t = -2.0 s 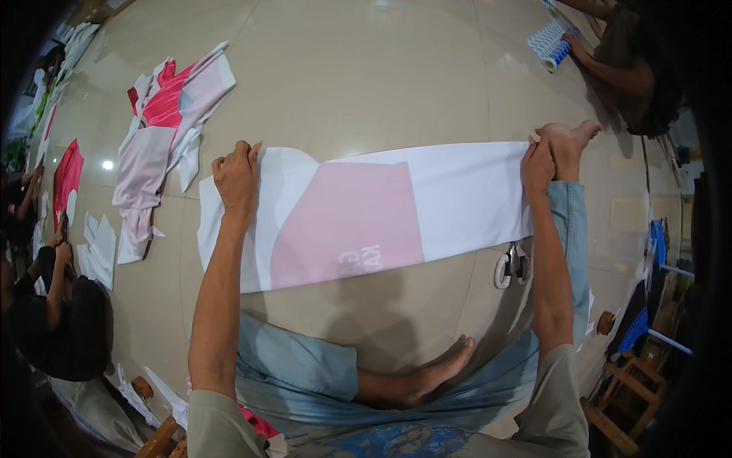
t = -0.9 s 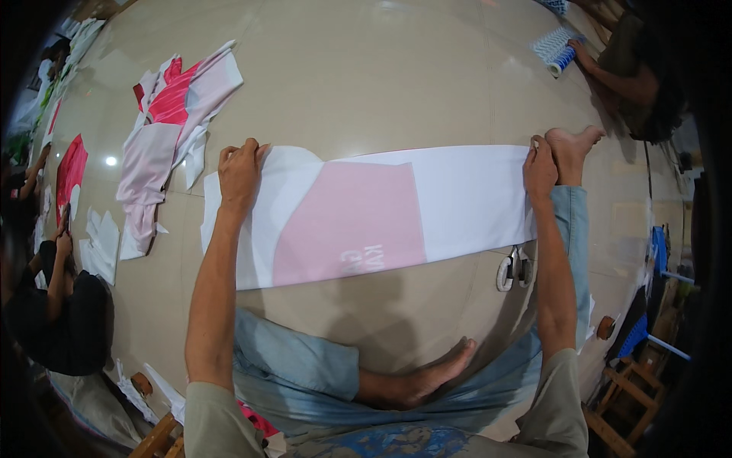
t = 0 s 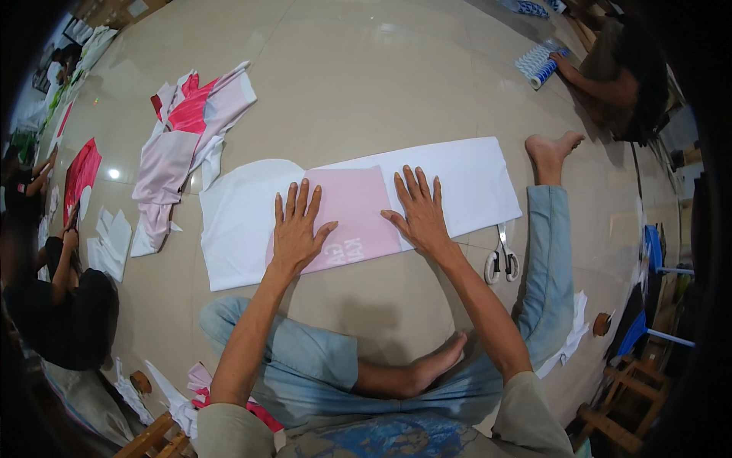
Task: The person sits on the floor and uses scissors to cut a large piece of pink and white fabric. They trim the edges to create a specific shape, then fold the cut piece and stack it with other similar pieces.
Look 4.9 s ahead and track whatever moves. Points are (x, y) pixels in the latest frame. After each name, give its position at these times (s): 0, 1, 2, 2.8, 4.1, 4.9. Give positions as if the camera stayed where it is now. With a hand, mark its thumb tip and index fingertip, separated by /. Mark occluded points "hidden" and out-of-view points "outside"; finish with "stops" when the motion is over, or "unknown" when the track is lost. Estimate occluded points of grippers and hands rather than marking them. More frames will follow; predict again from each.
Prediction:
pale pink printed fabric panel: (347, 215) (323, 221) (319, 226) stops
white-handled scissors: (502, 256) (471, 304) (412, 286) (409, 286) (406, 272) (405, 257)
left hand: (335, 223)/(317, 187) (382, 218)/(365, 187) (377, 217)/(363, 188) stops
right hand: (386, 212)/(400, 176) (467, 323)/(471, 290) (407, 297)/(408, 280) (401, 300)/(407, 281) (397, 284)/(404, 265) (396, 267)/(401, 253)

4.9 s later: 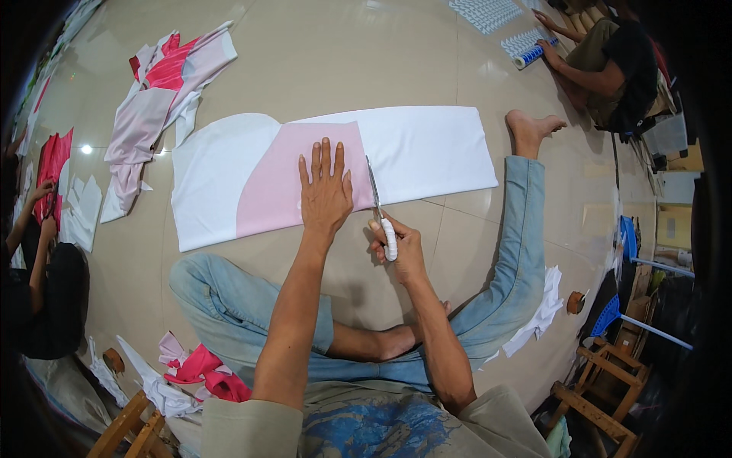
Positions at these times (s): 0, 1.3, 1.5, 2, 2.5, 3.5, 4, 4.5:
pale pink printed fabric panel: (292, 183) hidden hidden hidden hidden (291, 179) (290, 163) (301, 171)
white-handled scissors: (381, 214) (376, 183) (374, 182) (373, 170) (374, 163) (436, 158) (622, 301) (482, 293)
rectangular white fabric offcut: hidden hidden hidden hidden (430, 147) (442, 157) (576, 306) (543, 306)
right hand: (371, 224)/(376, 212) (366, 188)/(368, 182) (365, 187)/(368, 179) (363, 175)/(363, 171) (364, 168)/(366, 164) (431, 181)/(445, 162) (608, 299)/(629, 300) (474, 288)/(497, 267)

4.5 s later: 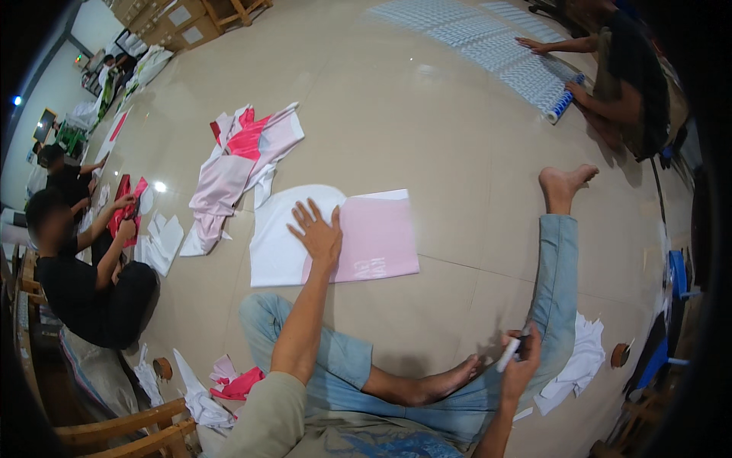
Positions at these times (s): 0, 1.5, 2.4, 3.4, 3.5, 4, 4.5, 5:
pale pink printed fabric panel: (360, 237) (388, 232) (390, 232) (387, 241) (386, 241) hidden hidden hidden
white-handled scissors: (511, 347) (429, 317) (429, 316) (430, 314) (430, 314) (430, 301) (431, 300) (428, 290)
left hand: (336, 210)/(306, 200) (388, 241)/(369, 215) (387, 241)/(370, 217) (386, 257)/(362, 237) unknown
right hand: (504, 342)/(527, 322) (419, 326)/(423, 312) (419, 325)/(424, 312) (420, 323)/(427, 310) (420, 324)/(427, 310) (419, 310)/(426, 297) (420, 308)/(426, 296) (416, 298)/(424, 286)

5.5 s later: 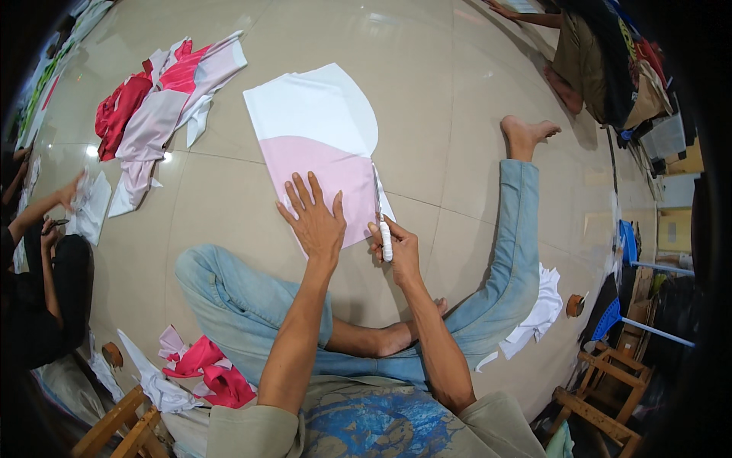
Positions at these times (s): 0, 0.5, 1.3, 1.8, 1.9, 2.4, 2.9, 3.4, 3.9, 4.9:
pale pink printed fabric panel: hidden (333, 174) (327, 187) (323, 195) (324, 197) (333, 199) (336, 198) (336, 199) (337, 202) (339, 210)
white-handled scissors: (382, 220) (380, 214) (445, 247) (400, 271) (393, 273) (383, 244) (387, 236) (386, 238) (383, 227) (379, 215)
thin white fabric strip: (387, 203) (387, 203) (458, 214) (470, 215) stops
right hand: (370, 227)/(377, 216) (368, 219)/(374, 209) (434, 251)/(430, 245) (394, 282)/(389, 269) (388, 284)/(383, 270) (382, 255)/(376, 244) (381, 246)/(379, 234) (378, 249)/(379, 235) (376, 238)/(375, 227) (372, 222)/(371, 215)

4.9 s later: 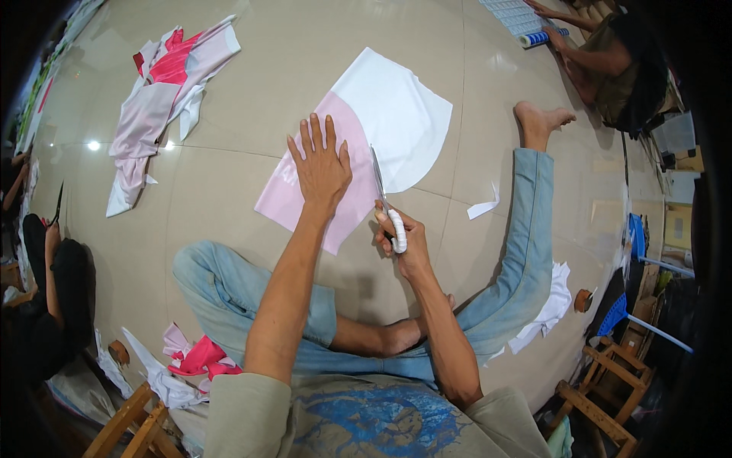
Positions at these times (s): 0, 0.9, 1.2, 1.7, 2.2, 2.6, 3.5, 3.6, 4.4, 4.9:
pale pink printed fabric panel: (342, 200) (342, 197) (342, 196) (342, 193) (342, 194) hidden hidden hidden (332, 181) (330, 176)
white-handled scissors: (385, 206) (381, 186) (382, 175) (384, 167) (384, 148) (378, 135) (375, 113) (375, 111) (374, 105) (378, 101)
right hand: (378, 215)/(377, 205) (372, 195)/(373, 186) (374, 184)/(374, 180) (378, 175)/(377, 172) (381, 160)/(380, 159) (376, 145)/(375, 146) (378, 126)/(376, 127) (378, 122)/(377, 125) (370, 116)/(374, 123) (376, 110)/(387, 119)

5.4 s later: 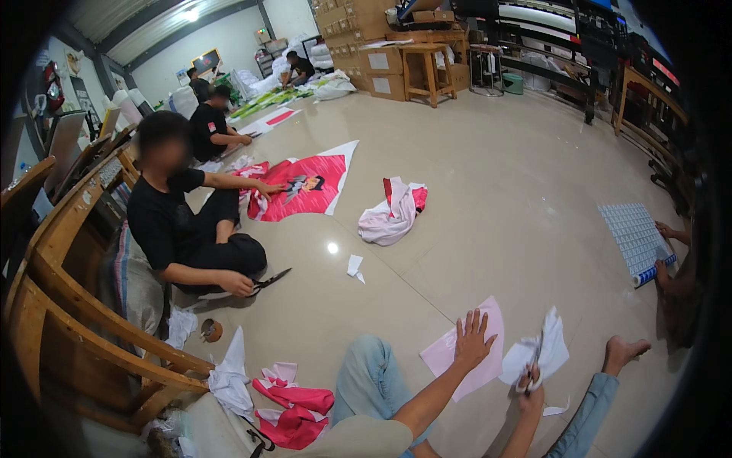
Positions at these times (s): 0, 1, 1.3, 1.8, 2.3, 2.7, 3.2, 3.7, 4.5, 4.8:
pale pink printed fabric panel: (467, 353) (465, 346) (459, 341) (305, 368) (296, 380) (309, 280) (323, 309) (295, 336) (514, 341) (516, 337)
white-handled scissors: (534, 369) (464, 425) stops
curved white fabric offcut: (538, 353) (526, 435) (511, 438) (603, 437) outside outside outside outside stops
bunch of hot pink and pale pink fabric pieces: (291, 409) (291, 409) (291, 409) (291, 409) (292, 414) (313, 307) (340, 321) (331, 326) stops
left hand: (495, 334)/(485, 311) (442, 352)/(437, 348) (443, 343)/(439, 339) (289, 368)/(287, 355) (296, 403)/(298, 375) (294, 316)/(294, 303) (325, 329)/(312, 312) (283, 316)/(280, 313) (452, 368)/(453, 351) (455, 372)/(460, 360)
right hand: (538, 366)/(532, 365) (509, 422)/(544, 408) (525, 438)/(547, 424) (621, 444)/(627, 435) (602, 448)/(616, 444) (583, 442)/(591, 436) (578, 441)/(586, 436) (581, 441)/(588, 435) (533, 422)/(538, 414) (490, 368)/(495, 362)

